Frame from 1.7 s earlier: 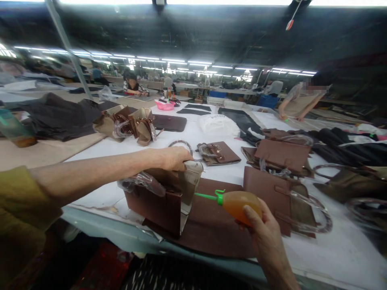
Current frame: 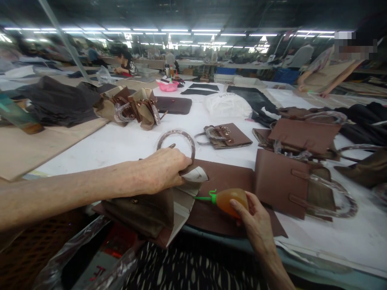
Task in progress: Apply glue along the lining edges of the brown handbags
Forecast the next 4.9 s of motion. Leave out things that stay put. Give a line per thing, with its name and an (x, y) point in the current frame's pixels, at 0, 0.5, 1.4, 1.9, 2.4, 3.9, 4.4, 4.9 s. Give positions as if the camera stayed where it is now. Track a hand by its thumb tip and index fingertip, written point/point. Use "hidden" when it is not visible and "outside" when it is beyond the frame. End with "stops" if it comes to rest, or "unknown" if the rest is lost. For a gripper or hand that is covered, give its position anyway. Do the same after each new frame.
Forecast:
brown handbag with olive lining: (152, 205) (153, 224) (167, 204) (168, 201) (172, 205) (170, 208) stops
amber glue bottle with green nozzle: (231, 202) (229, 210) (235, 187) (231, 181) (231, 189) (232, 222) (236, 236) (234, 223)
left hand: (180, 178)/(181, 173) (170, 194)/(178, 190) (182, 182)/(188, 173) (179, 186)/(189, 175) (172, 195)/(186, 182) (175, 201)/(187, 187) stops
right hand: (233, 199)/(237, 193) (230, 207)/(234, 201) (237, 185)/(242, 180) (232, 180)/(237, 175) (232, 186)/(236, 182) (234, 219)/(234, 210) (238, 235)/(238, 221) (236, 219)/(239, 211)

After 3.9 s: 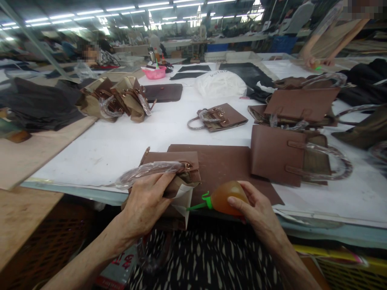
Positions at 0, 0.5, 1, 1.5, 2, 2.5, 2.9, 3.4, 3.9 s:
amber glue bottle with green nozzle: (228, 198) (232, 210) (230, 198) (229, 196) (230, 183) (228, 195) (232, 212) (234, 217) (232, 225)
right hand: (229, 195)/(230, 187) (233, 209)/(234, 197) (232, 195)/(235, 187) (231, 195)/(234, 186) (229, 181)/(235, 173) (230, 190)/(232, 185) (233, 207)/(234, 200) (236, 210)/(232, 210) (234, 217)/(232, 216)

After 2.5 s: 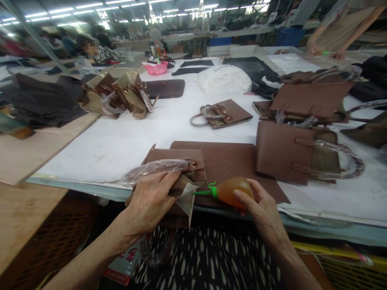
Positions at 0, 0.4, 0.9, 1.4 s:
amber glue bottle with green nozzle: (233, 193) (238, 211) (240, 215) (238, 224)
right hand: (236, 188)/(238, 183) (240, 206)/(240, 198) (243, 208)/(238, 208) (241, 215)/(238, 214)

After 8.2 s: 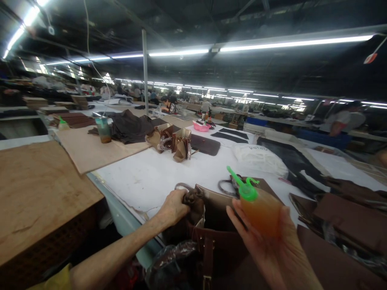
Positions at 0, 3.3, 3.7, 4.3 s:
brown handbag with olive lining: (209, 240) (196, 243) stops
amber glue bottle with green nozzle: (261, 213) hidden hidden (340, 288)
left hand: (188, 210)/(192, 205) (221, 195)/(219, 192) (225, 216)/(223, 212) (226, 218)/(225, 214)

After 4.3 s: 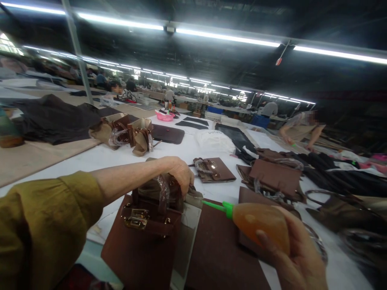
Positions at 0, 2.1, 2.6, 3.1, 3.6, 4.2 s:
brown handbag with olive lining: (154, 238) (157, 241) (156, 241) (156, 242) (156, 242) (158, 227)
amber glue bottle with green nozzle: (258, 226) (251, 232) (248, 243) (244, 266) (237, 287) (248, 285)
left hand: (184, 202)/(184, 198) (187, 205)/(188, 201) (186, 209)/(187, 203) (187, 212)/(188, 205) (187, 212)/(187, 206) (182, 198)/(183, 194)
right hand: (262, 226)/(269, 209) (254, 231)/(259, 219) (251, 244)/(255, 228) (245, 268)/(251, 248) outside/(245, 266) (255, 279)/(246, 265)

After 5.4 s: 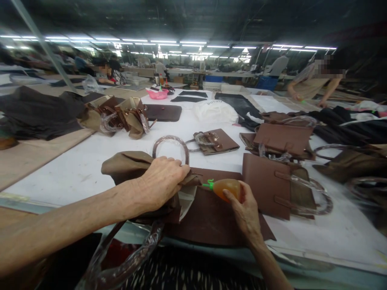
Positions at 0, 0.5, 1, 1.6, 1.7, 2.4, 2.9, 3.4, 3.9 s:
brown handbag with olive lining: (158, 197) (156, 203) (155, 206) (154, 209) (153, 212) (153, 215) (153, 215) (153, 216) (153, 219)
amber glue bottle with green nozzle: (226, 189) (227, 196) (225, 191) (225, 199) (226, 200) (226, 199) (226, 202) (227, 211) (227, 222)
left hand: (178, 182)/(181, 179) (176, 189)/(179, 187) (176, 193)/(178, 190) (172, 199)/(177, 196) (172, 201)/(177, 198) (170, 204)/(177, 201) stops
right hand: (227, 189)/(235, 181) (229, 195)/(232, 187) (226, 190)/(232, 183) (227, 194)/(230, 192) (228, 194)/(230, 193) (227, 193)/(230, 192) (229, 194)/(230, 196) (229, 203)/(227, 204) (230, 214)/(227, 216)

